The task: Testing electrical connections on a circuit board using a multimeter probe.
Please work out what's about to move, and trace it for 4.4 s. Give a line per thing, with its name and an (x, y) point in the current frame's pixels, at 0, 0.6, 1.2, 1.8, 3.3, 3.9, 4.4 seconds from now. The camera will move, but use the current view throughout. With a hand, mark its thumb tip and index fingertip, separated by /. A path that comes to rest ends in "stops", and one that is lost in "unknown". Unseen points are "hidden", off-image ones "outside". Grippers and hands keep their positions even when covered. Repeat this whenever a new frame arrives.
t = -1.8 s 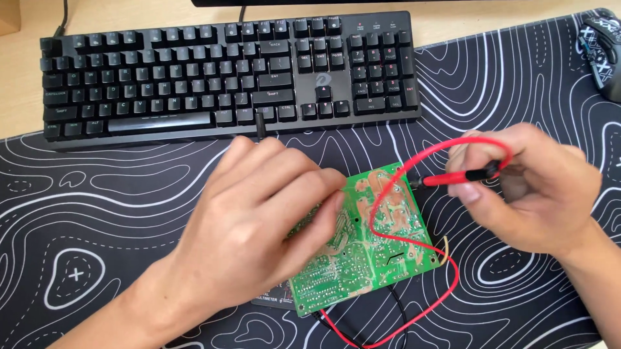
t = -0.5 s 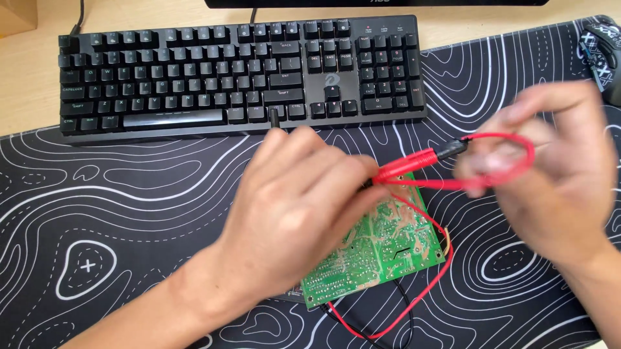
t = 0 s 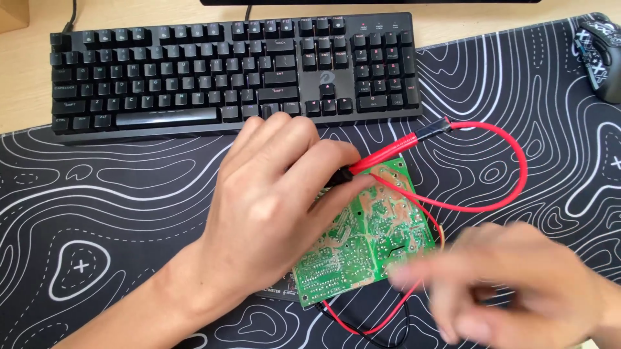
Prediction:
red multimeter probe: (388, 152) (462, 159) (482, 102) (406, 230) (401, 237) (400, 234) (401, 227)
green circuit board: (357, 233) (357, 233) (347, 237) stops
left hand: (379, 177)/(347, 164) (375, 217)/(320, 217) (284, 230)/(247, 259) (278, 224)/(257, 250) (277, 225)/(262, 249) stops
right hand: (454, 309)/(399, 265) (468, 166)/(431, 165) (487, 116)/(453, 99) (394, 238)/(376, 228) (390, 248)/(365, 223) (393, 247)/(363, 220) (395, 236)/(366, 211)

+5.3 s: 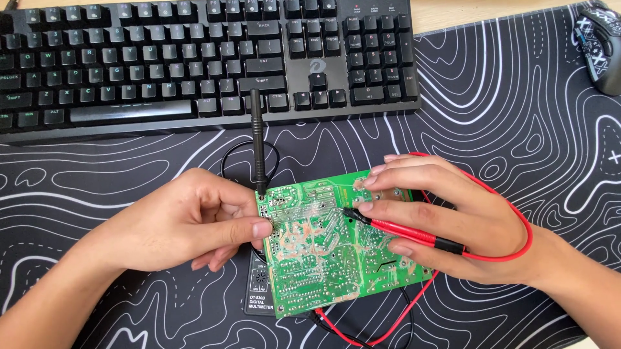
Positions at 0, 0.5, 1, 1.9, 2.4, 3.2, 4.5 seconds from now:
red multimeter probe: (402, 231) (398, 228) (396, 226) (394, 225) (395, 228) (399, 224) (386, 232)

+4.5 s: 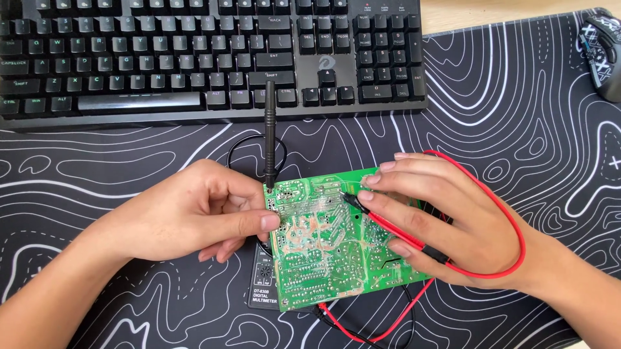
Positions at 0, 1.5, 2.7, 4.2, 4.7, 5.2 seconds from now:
red multimeter probe: (393, 228) (391, 227) (392, 220) (392, 214) (392, 211) (390, 203)
right hand: (391, 238)/(366, 200) (401, 278)/(367, 199) (401, 236)/(374, 200) (404, 225)/(369, 192) (407, 217)/(367, 189) (414, 200)/(369, 186)

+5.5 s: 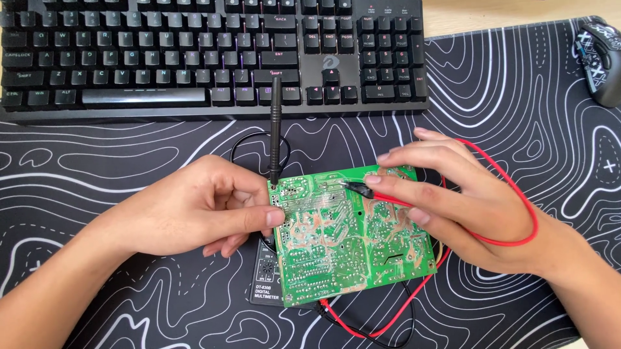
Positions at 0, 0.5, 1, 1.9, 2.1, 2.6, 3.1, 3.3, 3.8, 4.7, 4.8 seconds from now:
red multimeter probe: (394, 201) (392, 214) (388, 224) (391, 221) (388, 225) (391, 223) (391, 222) (395, 224) stops
right hand: (418, 208)/(376, 185) (403, 226)/(371, 193) (388, 252)/(362, 201) (390, 247)/(364, 198) (389, 258)/(363, 200) (393, 259)/(365, 199) (391, 256)/(363, 200) (396, 259)/(365, 200) (395, 256)/(365, 199) (398, 257)/(370, 201) (398, 258)/(370, 205)

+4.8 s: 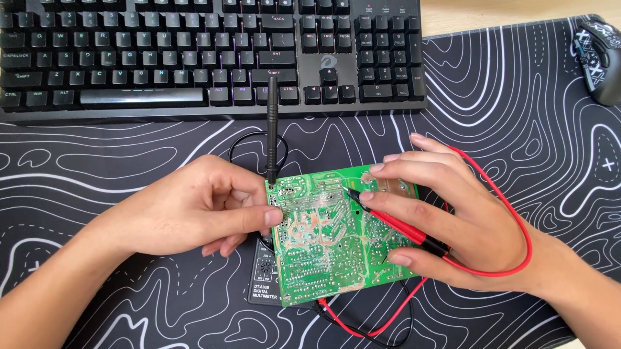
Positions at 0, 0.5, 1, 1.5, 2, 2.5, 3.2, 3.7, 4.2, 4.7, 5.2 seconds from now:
red multimeter probe: (396, 224) (398, 229) (396, 229) (398, 230) (398, 232) (401, 234) (403, 240) (404, 243) (409, 248) (411, 244) (414, 252)
right hand: (396, 257)/(368, 204) (396, 261)/(366, 210) (395, 262)/(365, 210) (396, 261)/(365, 212) (402, 253)/(365, 216) (405, 253)/(365, 221) (411, 248)/(370, 233) (414, 250)/(370, 236) (420, 253)/(376, 243) (423, 245)/(379, 235) (425, 256)/(380, 245)

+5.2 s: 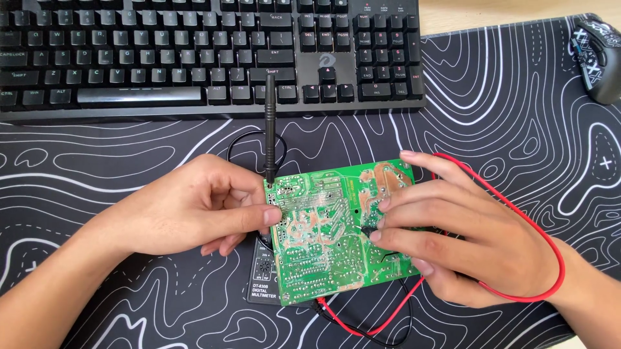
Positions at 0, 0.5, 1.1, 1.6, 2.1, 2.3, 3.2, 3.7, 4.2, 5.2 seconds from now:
red multimeter probe: (412, 250) (410, 249) (411, 244) (417, 241) (416, 237) (415, 238) (417, 239) (419, 241) (414, 241) (412, 240)
left hand: (279, 221)/(259, 244) (279, 220)/(259, 243) (279, 219)/(258, 243) (271, 213)/(246, 235) stops
right hand: (422, 254)/(378, 243) (407, 253)/(375, 242) (408, 247)/(375, 236) (406, 244)/(373, 230) (406, 242)/(373, 225) (405, 244)/(372, 223) (406, 247)/(373, 225) (409, 250)/(373, 226) (404, 251)/(368, 224) (402, 249)/(369, 224)

